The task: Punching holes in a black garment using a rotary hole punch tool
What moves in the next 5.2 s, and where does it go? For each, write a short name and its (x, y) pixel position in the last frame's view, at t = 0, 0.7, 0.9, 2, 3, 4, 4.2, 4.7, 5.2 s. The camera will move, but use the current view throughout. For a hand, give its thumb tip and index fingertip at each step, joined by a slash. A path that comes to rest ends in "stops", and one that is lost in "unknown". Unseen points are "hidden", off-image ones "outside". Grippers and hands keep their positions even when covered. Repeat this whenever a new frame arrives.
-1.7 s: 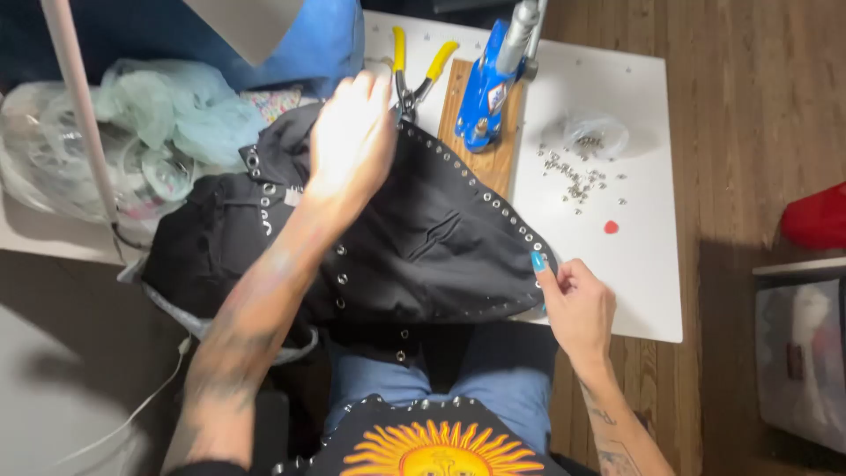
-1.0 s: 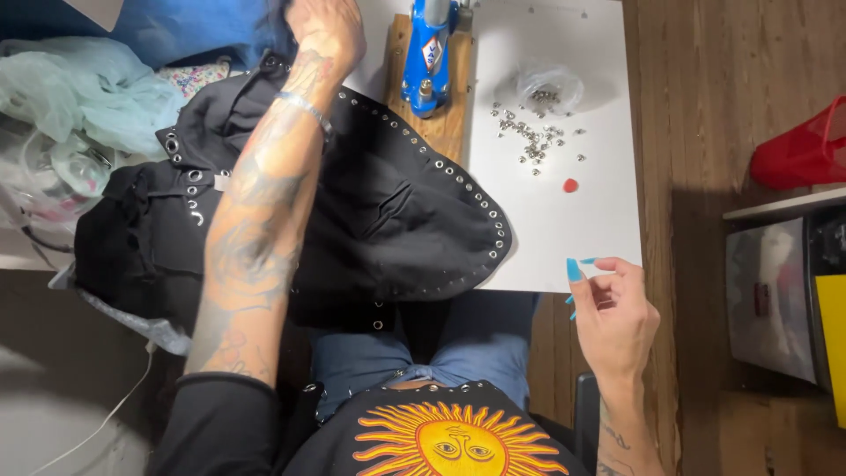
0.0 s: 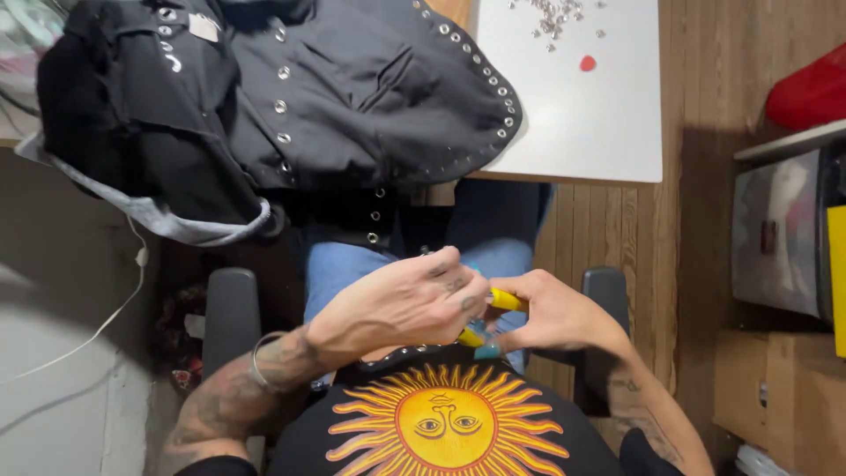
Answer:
yellow-handled rotary hole punch: (484, 307) (519, 200) (539, 190) (525, 168) (521, 165) (528, 169) (525, 171) stops
black garment with metal eyelets: (280, 106) (280, 106) (280, 106) (301, 122) stops
left hand: (469, 291)/(468, 292) (384, 132)/(368, 130) (433, 195)/(429, 198) (432, 158)/(434, 162) (444, 154)/(452, 160) (446, 158)/(456, 165) stops
right hand: (480, 354)/(484, 322) (493, 272)/(485, 248) (518, 246)/(517, 233) (528, 207)/(519, 212) (523, 201)/(518, 210) (527, 210)/(518, 226) (524, 212)/(511, 220) (520, 210)/(517, 221) (519, 204)/(509, 211)

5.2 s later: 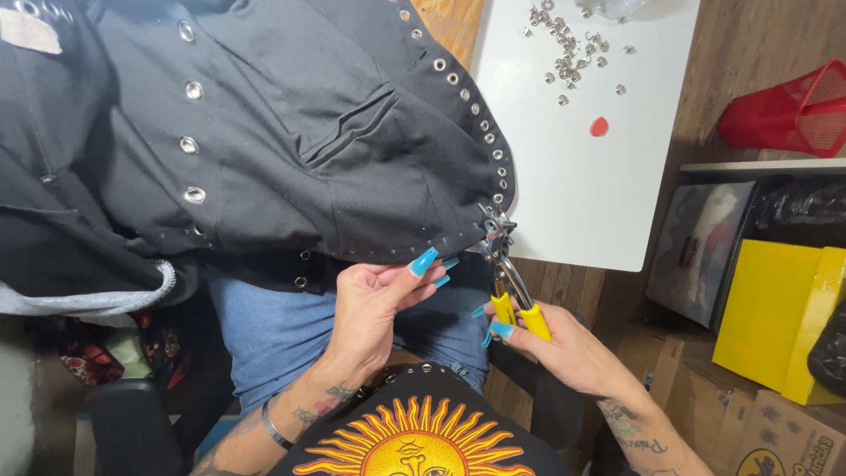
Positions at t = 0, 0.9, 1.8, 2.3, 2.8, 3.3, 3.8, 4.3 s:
yellow-handled rotary hole punch: (508, 280) (505, 280) (499, 277) (509, 290) (512, 283) (564, 313) (573, 359) (553, 389)
left hand: (423, 265)/(433, 262) (425, 265)/(434, 263) (489, 314)/(483, 279) (536, 316)/(519, 294) (437, 276)/(423, 279) (506, 203)/(495, 216) (521, 204)/(505, 206) (522, 354)/(509, 332)
right hand: (499, 328)/(484, 315) (499, 329)/(503, 340) (491, 332)/(503, 343) (492, 363)/(479, 316) (502, 352)/(480, 349) (545, 368)/(522, 361) (540, 378)/(542, 331) (560, 399)/(552, 335)

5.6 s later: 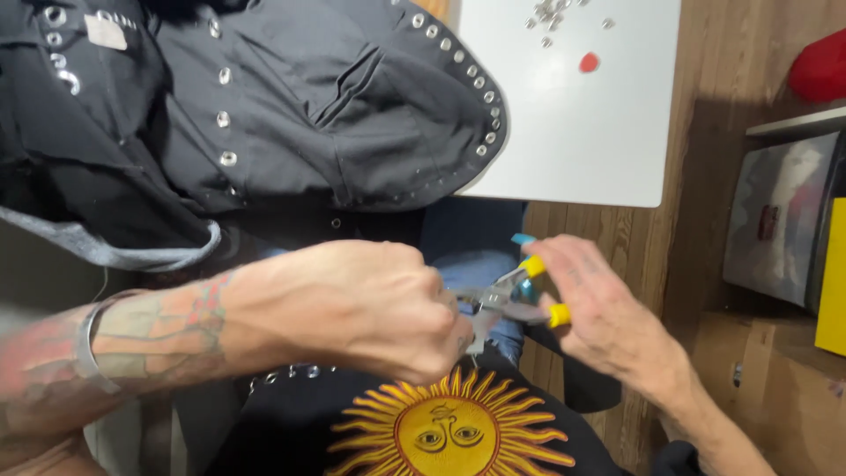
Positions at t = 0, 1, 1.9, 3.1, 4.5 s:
yellow-handled rotary hole punch: (502, 301) (464, 275) (513, 231) (482, 218) (477, 214)
black garment with metal eyelets: (251, 116) (251, 116) (248, 113) (242, 113) (231, 111)
left hand: (430, 316)/(406, 337) (443, 253)/(426, 216) (354, 194)/(371, 203) (376, 202)/(375, 203) (381, 200)/(372, 211)
right hand: (547, 295)/(522, 250) (448, 309)/(450, 316) (498, 298)/(488, 294) (481, 265)/(468, 274) (475, 259)/(468, 262)

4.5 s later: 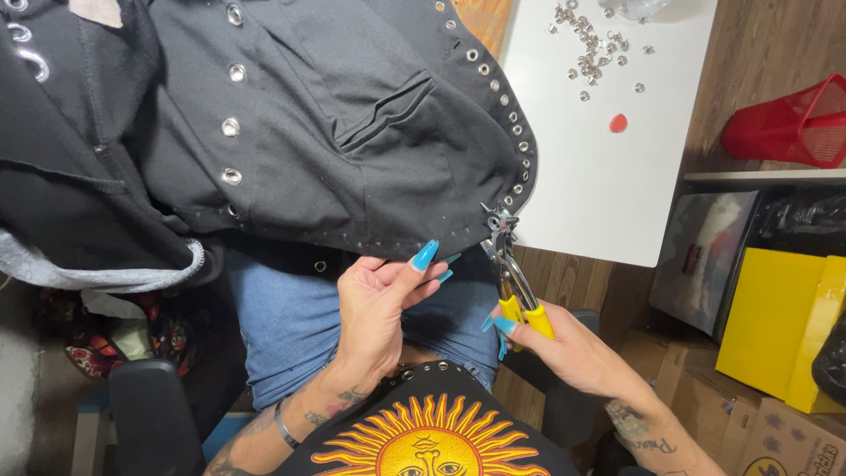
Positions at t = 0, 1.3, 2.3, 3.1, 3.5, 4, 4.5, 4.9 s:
yellow-handled rotary hole punch: (510, 275) (535, 263) (568, 261) (550, 284) (536, 279) stops
black garment with metal eyelets: (256, 132) (275, 128) (307, 136) (314, 144) stops
left hand: (422, 257)/(406, 264) (576, 280)/(541, 293) (366, 255)/(366, 239) (361, 265)/(372, 245) (354, 270)/(364, 250) (352, 272)/(356, 250) stops
right hand: (508, 325)/(493, 322) (524, 336)/(512, 332) (559, 310)/(545, 330) (553, 339)/(528, 345) (541, 333)/(522, 334) (544, 330)/(525, 340) (545, 330)/(527, 341) (530, 330)/(553, 346)

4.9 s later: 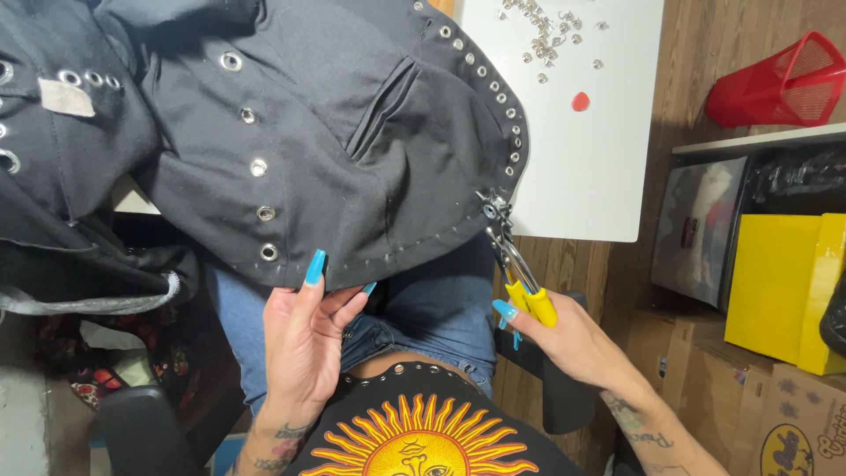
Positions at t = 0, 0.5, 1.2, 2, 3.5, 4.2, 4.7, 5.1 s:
yellow-handled rotary hole punch: (513, 259) (511, 259) (500, 272) (498, 270) (497, 272) (511, 263) (517, 262) (510, 258)
left hand: (317, 273)/(320, 249) (315, 276)/(319, 255) (313, 276)/(318, 257) (313, 279)/(325, 258) (312, 279)/(323, 261) (323, 275)/(342, 263) (329, 280)/(342, 258) (326, 288)/(334, 262)
right hand: (510, 312)/(535, 326) (493, 303)/(508, 320) (499, 319)/(484, 327) (497, 316)/(487, 324) (498, 316)/(498, 331) (494, 298)/(505, 335) (494, 311)/(518, 334) (492, 304)/(533, 324)

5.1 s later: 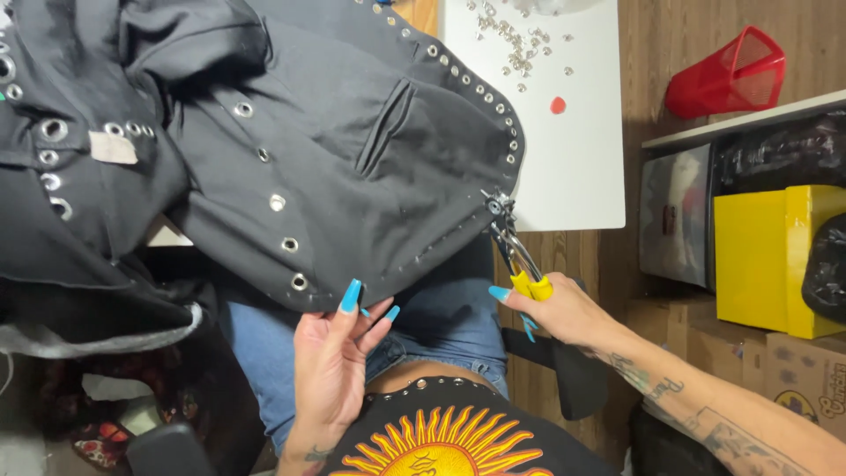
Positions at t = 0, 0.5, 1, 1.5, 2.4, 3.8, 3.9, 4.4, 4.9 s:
yellow-handled rotary hole punch: (514, 253) (510, 253) (504, 271) (558, 231) (510, 263) (505, 260) (505, 261) (501, 253) (501, 271)
left hand: (352, 297)/(354, 274) (340, 293)/(340, 278) (337, 296)/(337, 279) (381, 274)/(387, 248) (363, 287)/(376, 283) (355, 292)/(369, 285) (354, 291)/(371, 283) (350, 290)/(370, 286) (350, 291)/(368, 294)
right hand: (503, 297)/(544, 310) (503, 304)/(493, 304) (499, 320)/(485, 329) (551, 280)/(527, 277) (514, 311)/(499, 324) (505, 312)/(534, 317) (498, 315)/(523, 324) (500, 306)/(512, 312) (502, 326)/(484, 331)

